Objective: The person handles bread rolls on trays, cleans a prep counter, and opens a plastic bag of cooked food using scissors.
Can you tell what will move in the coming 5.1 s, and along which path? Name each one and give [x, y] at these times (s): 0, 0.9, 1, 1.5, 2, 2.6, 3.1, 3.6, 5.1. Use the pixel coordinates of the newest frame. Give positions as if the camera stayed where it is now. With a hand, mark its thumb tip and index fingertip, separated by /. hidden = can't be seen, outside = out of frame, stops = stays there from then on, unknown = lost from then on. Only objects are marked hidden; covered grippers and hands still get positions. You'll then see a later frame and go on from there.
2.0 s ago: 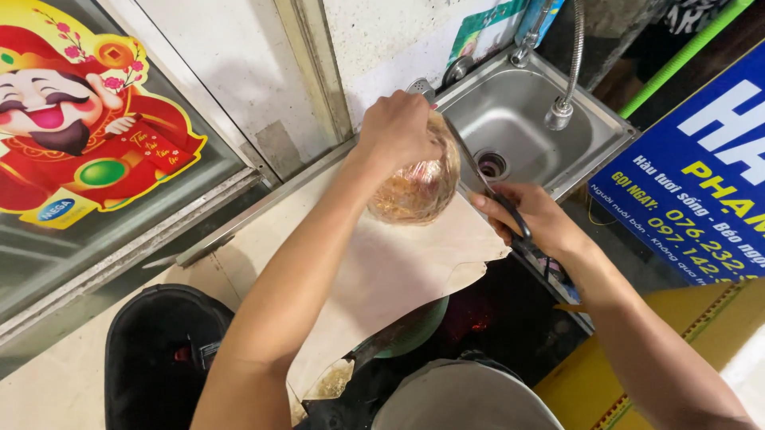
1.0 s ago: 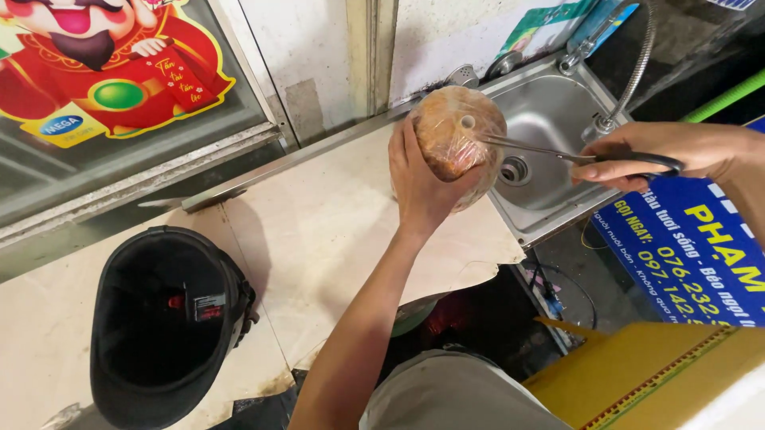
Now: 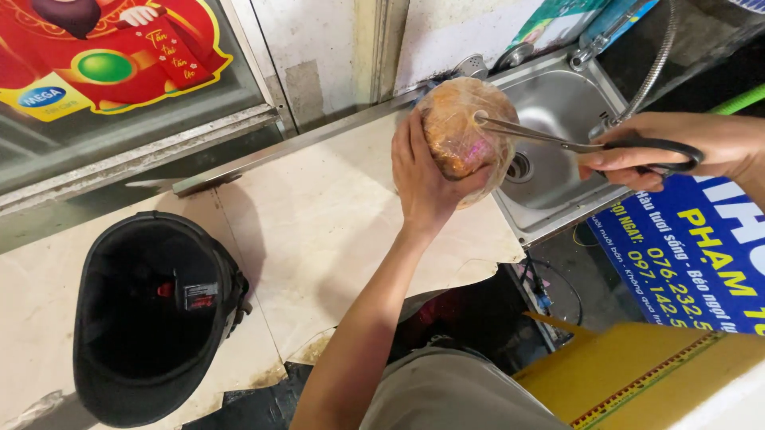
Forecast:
black-handled scissors: [580, 147] [523, 152] [522, 151] [499, 141] [516, 140] [545, 214] [492, 211] [450, 204] [451, 247]
left hand: [492, 171]/[416, 110] [492, 168]/[409, 112] [491, 167]/[410, 109] [485, 168]/[402, 116] [493, 171]/[403, 120] [463, 153]/[459, 116] [463, 146]/[450, 120] [452, 138]/[447, 119] [450, 68]/[442, 76]
right hand: [584, 160]/[593, 179] [526, 159]/[518, 188] [526, 156]/[524, 188] [488, 147]/[518, 179] [508, 152]/[509, 183] [550, 225]/[531, 248] [500, 212]/[471, 230] [437, 199]/[431, 210] [462, 274]/[470, 244]

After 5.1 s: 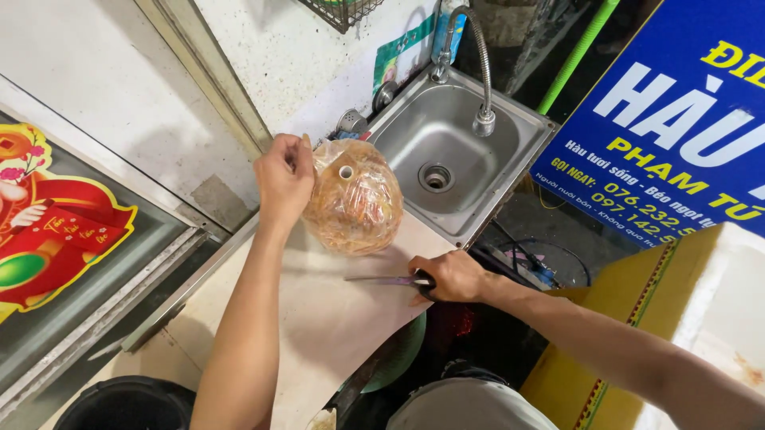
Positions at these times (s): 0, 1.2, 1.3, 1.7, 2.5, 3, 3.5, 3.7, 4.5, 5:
plastic-wrapped meat roll: [351, 198] [348, 196] [349, 198] [348, 191] [347, 218] [355, 198] [341, 205] [344, 207] [343, 211] [353, 209]
black-handled scissors: [400, 281] [350, 285] stops
left hand: [312, 145]/[310, 153] [302, 129]/[302, 133] [296, 123]/[297, 127] [394, 178]/[346, 150] [389, 188]/[358, 148] [353, 168]/[340, 155] [373, 207]/[366, 207] [369, 207]/[351, 205] [368, 212]/[355, 203] [355, 173]/[338, 159]
right hand: [417, 302]/[413, 271] [323, 156]/[334, 135] [318, 157]/[324, 145] [333, 115]/[339, 124] [437, 152]/[441, 166] [406, 137]/[406, 133] [376, 197]/[357, 186] [376, 196]/[350, 185] [375, 198]/[359, 187] [390, 201]/[389, 194]

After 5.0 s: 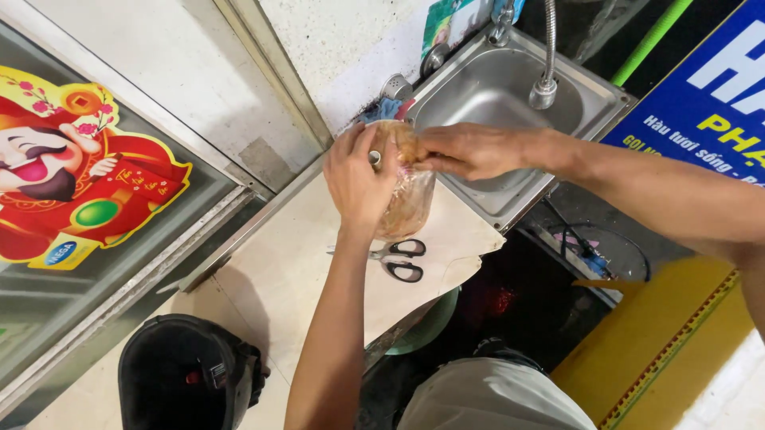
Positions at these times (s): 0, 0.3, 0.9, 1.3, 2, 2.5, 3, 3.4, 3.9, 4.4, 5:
plastic-wrapped meat roll: [388, 179] [387, 176] [398, 162] [398, 164] [393, 172] [399, 169] [392, 173] stops
black-handled scissors: [380, 254] [380, 254] [380, 254] [380, 254] [380, 254] [380, 254] [380, 254] [380, 257] [455, 245] [509, 229] [513, 225]
strip of clear plastic wrap: hidden hidden hidden hidden hidden hidden [375, 273] [299, 273] [309, 278] [323, 285] [323, 285]
left hand: [390, 142]/[374, 126] [385, 135]/[375, 122] [435, 124]/[411, 102] [378, 123]/[380, 112] [370, 177]/[367, 156] [353, 174]/[357, 168] [370, 308]/[368, 304] [322, 298]/[308, 288] [366, 225]/[359, 211] [370, 198]/[373, 143] [374, 194]/[368, 152]
right hand: [424, 175]/[425, 167] [451, 205]/[469, 198] [524, 145]/[527, 137] [469, 152]/[463, 130] [400, 182]/[405, 171] [524, 212]/[531, 213] [436, 183]/[435, 163] [393, 283]/[387, 262] [456, 268]/[453, 251] [526, 256]/[517, 232] [526, 254]/[519, 227]

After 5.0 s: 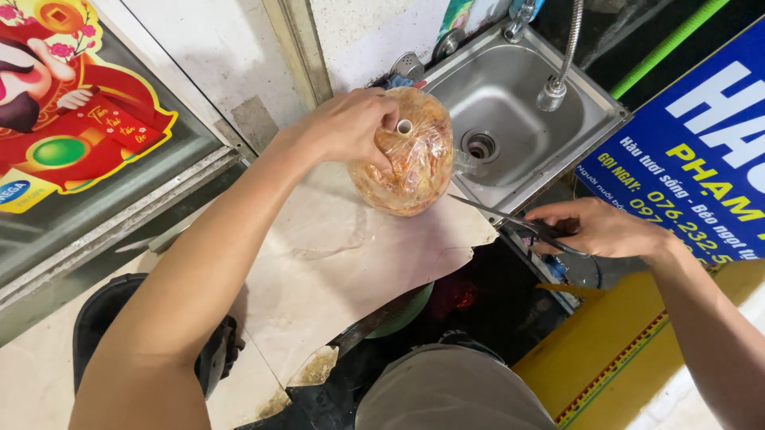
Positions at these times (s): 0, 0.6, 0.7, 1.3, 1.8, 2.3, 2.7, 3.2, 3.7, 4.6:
plastic-wrapped meat roll: [402, 152] [391, 157] [388, 156] [369, 156] [362, 173] [373, 165] [367, 159] [367, 145] [371, 148] [373, 146]
black-handled scissors: [514, 220] [524, 180] [517, 175] [494, 166] [485, 159] [447, 62] [416, 71] [411, 68] [413, 75] [371, 97]
left hand: [389, 170]/[389, 124] [382, 191]/[372, 157] [394, 189]/[371, 162] [392, 153]/[352, 160] [358, 98]/[330, 144] [337, 88]/[346, 100] [320, 73]/[333, 86] [392, 188]/[303, 183] [354, 192]/[297, 142] [358, 194]/[291, 157]
right hand: [533, 249]/[525, 221] [526, 209]/[518, 186] [522, 203]/[509, 179] [498, 193]/[481, 181] [504, 185]/[477, 177] [478, 74]/[462, 69] [443, 81]/[422, 80] [445, 75]/[431, 70] [413, 95]/[431, 103] [371, 121]/[401, 96]

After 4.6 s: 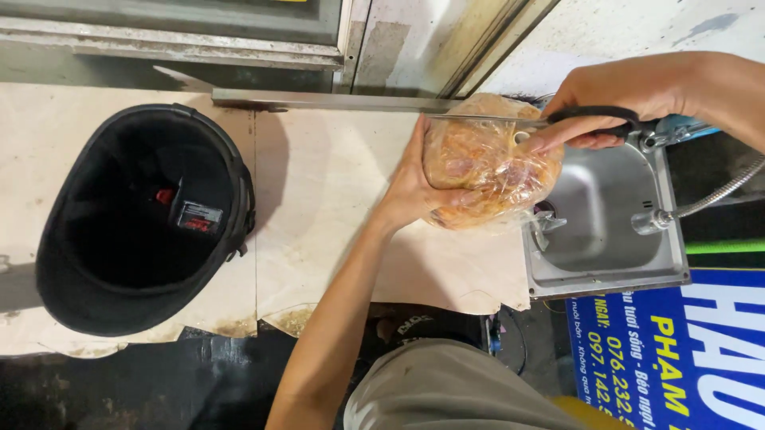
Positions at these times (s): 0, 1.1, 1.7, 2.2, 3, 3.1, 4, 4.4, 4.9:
plastic-wrapped meat roll: [490, 161] [485, 173] [500, 186] [492, 172] [464, 181] [467, 186] [490, 202] [501, 204] [502, 207]
black-handled scissors: [544, 122] [382, 228] stops
left hand: [469, 201]/[422, 118] [481, 140]/[470, 133] [499, 233]/[460, 124] [512, 220]/[442, 130] [505, 232]/[434, 151] [508, 237]/[440, 155] [542, 280]/[482, 229] [497, 287]/[454, 204] [462, 244]/[458, 188]
right hand: [540, 147]/[581, 145] [421, 235]/[421, 221] [489, 142]/[502, 135] [483, 159]/[497, 148] [471, 138]/[499, 158] [468, 144]/[500, 166] [502, 167]/[542, 192] [489, 197]/[519, 217] [425, 225]/[430, 223]

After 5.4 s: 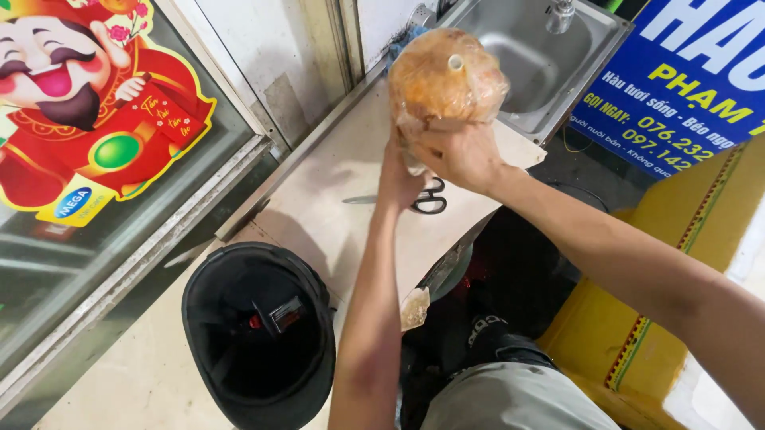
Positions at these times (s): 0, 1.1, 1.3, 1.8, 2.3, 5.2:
plastic-wrapped meat roll: [446, 90] [449, 81] [443, 89] [438, 92] [439, 87] [418, 107]
black-handled scissors: [404, 197] [508, 179] [596, 88] hidden hidden hidden
left hand: [426, 165]/[401, 125] [437, 100]/[440, 119] [441, 103]/[448, 116] [440, 98]/[450, 107] [444, 91]/[458, 106] [441, 109]/[464, 112]
right hand: [414, 146]/[431, 151] [523, 195]/[517, 185] [616, 109]/[602, 103] unknown

